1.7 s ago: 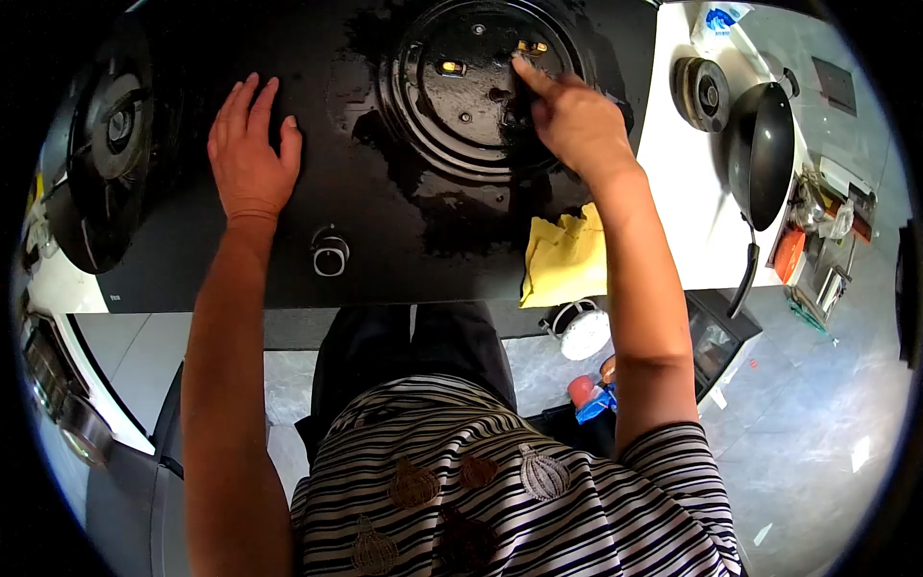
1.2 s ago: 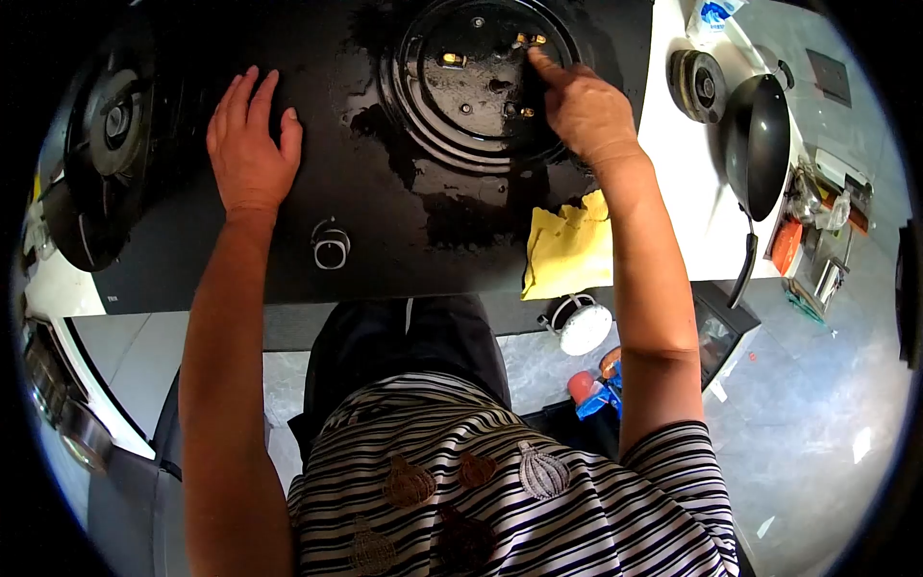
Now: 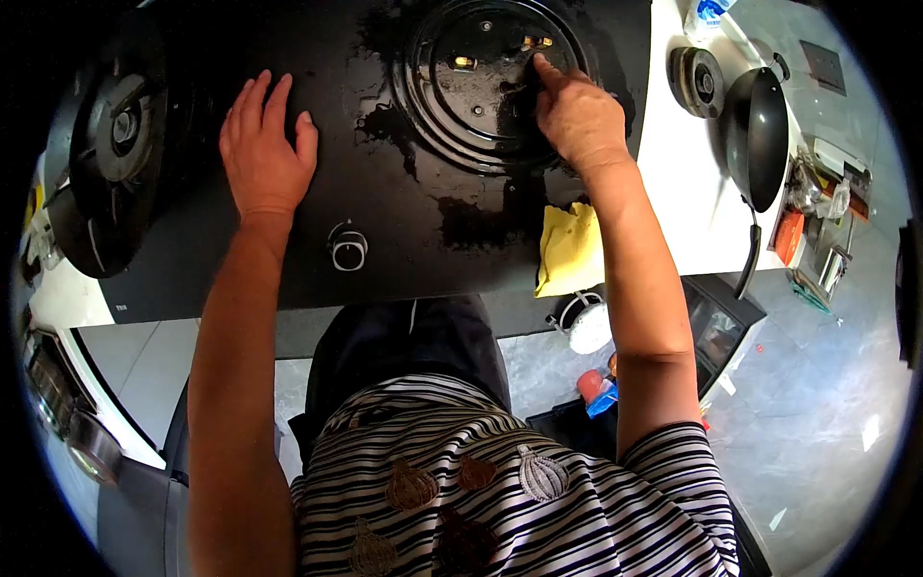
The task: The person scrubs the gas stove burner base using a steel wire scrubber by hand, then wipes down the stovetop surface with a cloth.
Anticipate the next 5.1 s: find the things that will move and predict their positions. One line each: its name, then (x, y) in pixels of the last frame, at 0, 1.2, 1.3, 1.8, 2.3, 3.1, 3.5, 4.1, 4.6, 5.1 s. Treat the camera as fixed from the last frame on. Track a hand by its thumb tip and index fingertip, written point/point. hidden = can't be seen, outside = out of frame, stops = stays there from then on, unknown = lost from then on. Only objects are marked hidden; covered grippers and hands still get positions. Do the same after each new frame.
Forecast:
steel wire scrubber: (532, 89) (528, 91) (526, 86) (544, 80) (529, 92) (518, 79) (508, 78) (531, 94) (529, 79) (524, 90)
right hand: (543, 89)/(537, 54) (543, 94)/(517, 57) (539, 84)/(515, 48) (558, 91)/(538, 71) (545, 91)/(515, 69) (536, 79)/(490, 56) (528, 79)/(483, 53) (547, 101)/(511, 68) (542, 87)/(515, 55) (541, 94)/(502, 65)

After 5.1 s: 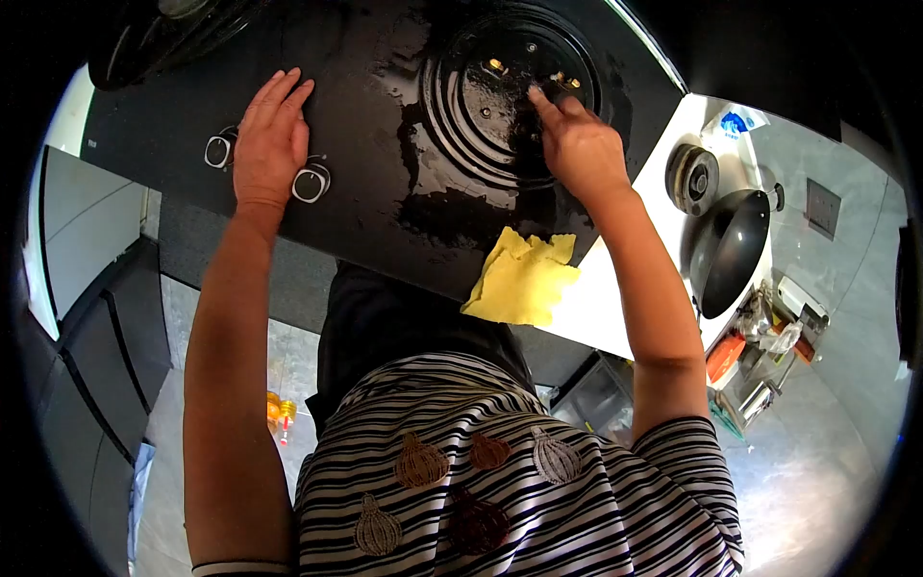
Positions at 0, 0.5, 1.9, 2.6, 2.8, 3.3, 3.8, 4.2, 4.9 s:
steel wire scrubber: (537, 115) (529, 100) (538, 98) (537, 109) (548, 116) (563, 129) (554, 141) stops
right hand: (550, 125)/(530, 85) (539, 108)/(526, 64) (553, 100)/(505, 71) (552, 105)/(516, 68) (563, 118)/(520, 84) (570, 135)/(531, 100) (568, 143)/(531, 107) (558, 145)/(538, 105) (564, 140)/(560, 105)

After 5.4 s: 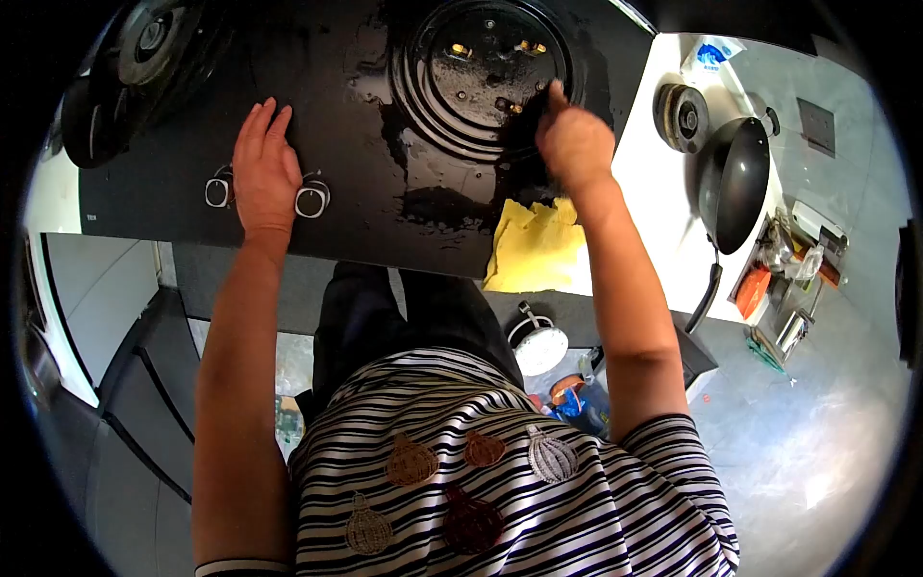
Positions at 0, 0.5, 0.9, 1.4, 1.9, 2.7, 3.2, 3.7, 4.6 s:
steel wire scrubber: (544, 107) (521, 128) (516, 122) (527, 124) (517, 119) (526, 94) (522, 87) (537, 124) (547, 95)
right hand: (548, 111)/(552, 86) (528, 136)/(531, 102) (524, 127)/(524, 92) (529, 130)/(541, 99) (528, 125)/(528, 92) (543, 100)/(529, 66) (533, 85)/(519, 53) (546, 134)/(537, 100) (561, 91)/(512, 69)

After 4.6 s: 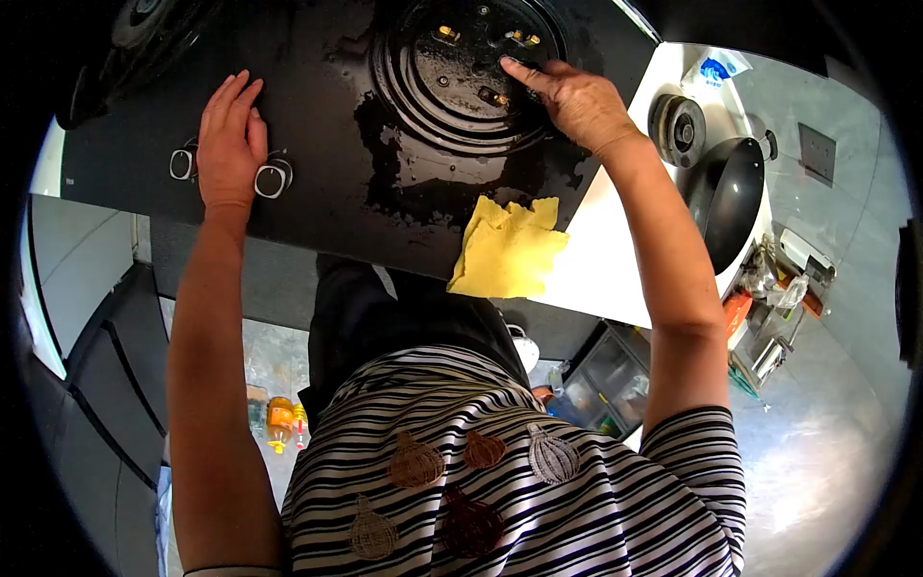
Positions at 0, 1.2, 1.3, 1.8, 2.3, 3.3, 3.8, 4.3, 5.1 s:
steel wire scrubber: (537, 89) (513, 117) (508, 118) (528, 86) (513, 80) (528, 99) (516, 84) (526, 100) (531, 91)
right hand: (553, 87)/(503, 58) (523, 125)/(515, 90) (516, 125)/(511, 91) (544, 99)/(496, 67) (539, 88)/(496, 47) (525, 100)/(521, 92) (518, 89)/(508, 66) (532, 119)/(511, 94) (552, 112)/(507, 76)

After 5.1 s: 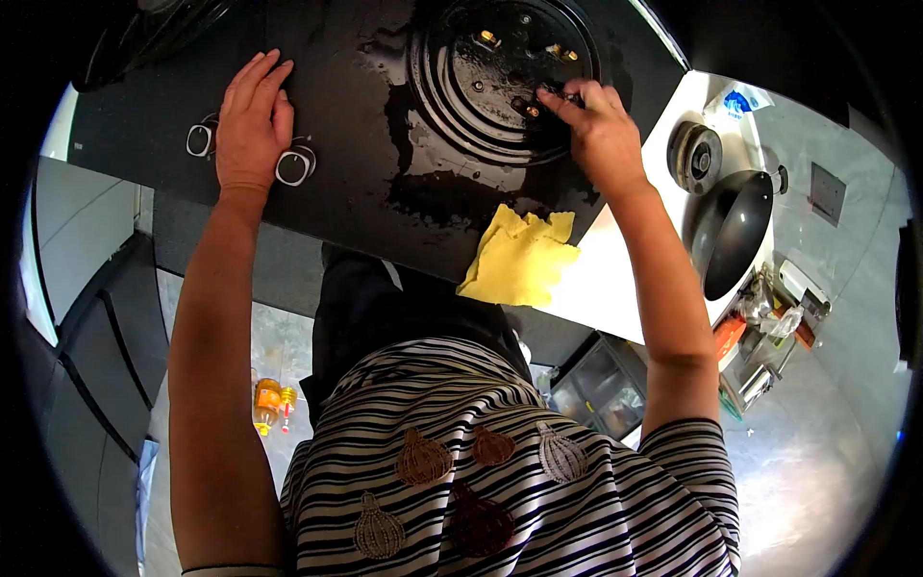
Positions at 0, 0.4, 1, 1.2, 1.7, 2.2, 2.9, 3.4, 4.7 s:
steel wire scrubber: (562, 107) (543, 96) (553, 105) (540, 135) (515, 137) (506, 114) (507, 103) (493, 101) (482, 95)
left hand: (279, 85)/(289, 53) (278, 86)/(289, 54) (283, 91)/(291, 59) (286, 92)/(298, 56) (320, 4)/outside (327, 5)/outside stops
right hand: (580, 129)/(541, 89) (552, 101)/(534, 76) (575, 106)/(557, 88) (550, 139)/(554, 122) (525, 140)/(526, 131) (508, 123)/(524, 108) (491, 113)/(522, 96) (490, 126)/(513, 102) (467, 118)/(500, 98)

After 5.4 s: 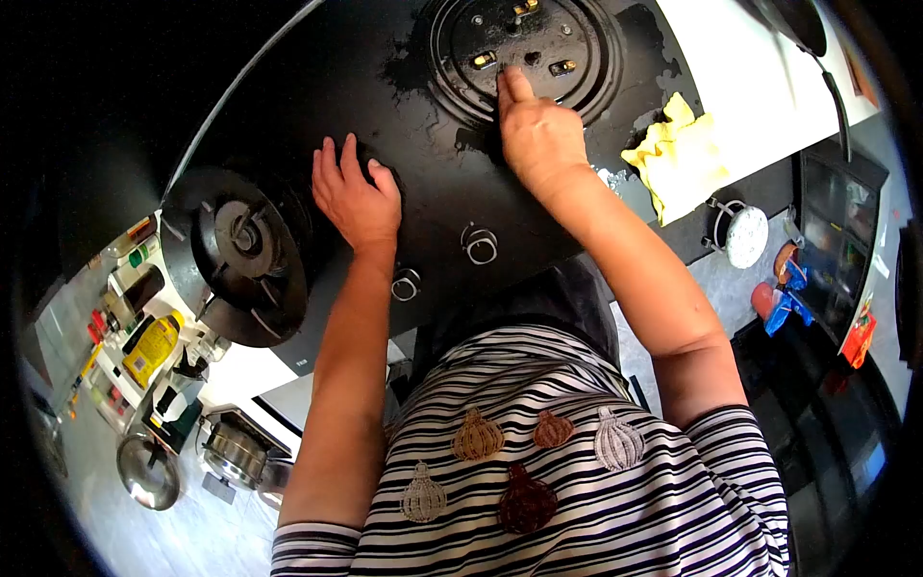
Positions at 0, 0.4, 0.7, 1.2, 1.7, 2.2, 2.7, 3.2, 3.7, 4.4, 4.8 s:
steel wire scrubber: (503, 89) (510, 82) (506, 64) (507, 77) (513, 60) (518, 54) (513, 51) (514, 62) (510, 82) (509, 82) (477, 99)
right hand: (521, 110)/(508, 72) (528, 107)/(510, 71) (528, 82)/(498, 44) (526, 94)/(505, 60) (525, 78)/(497, 45) (528, 79)/(517, 52) (515, 70)/(515, 43) (525, 88)/(507, 53) (525, 97)/(508, 68) (528, 86)/(508, 56) (494, 112)/(469, 83)

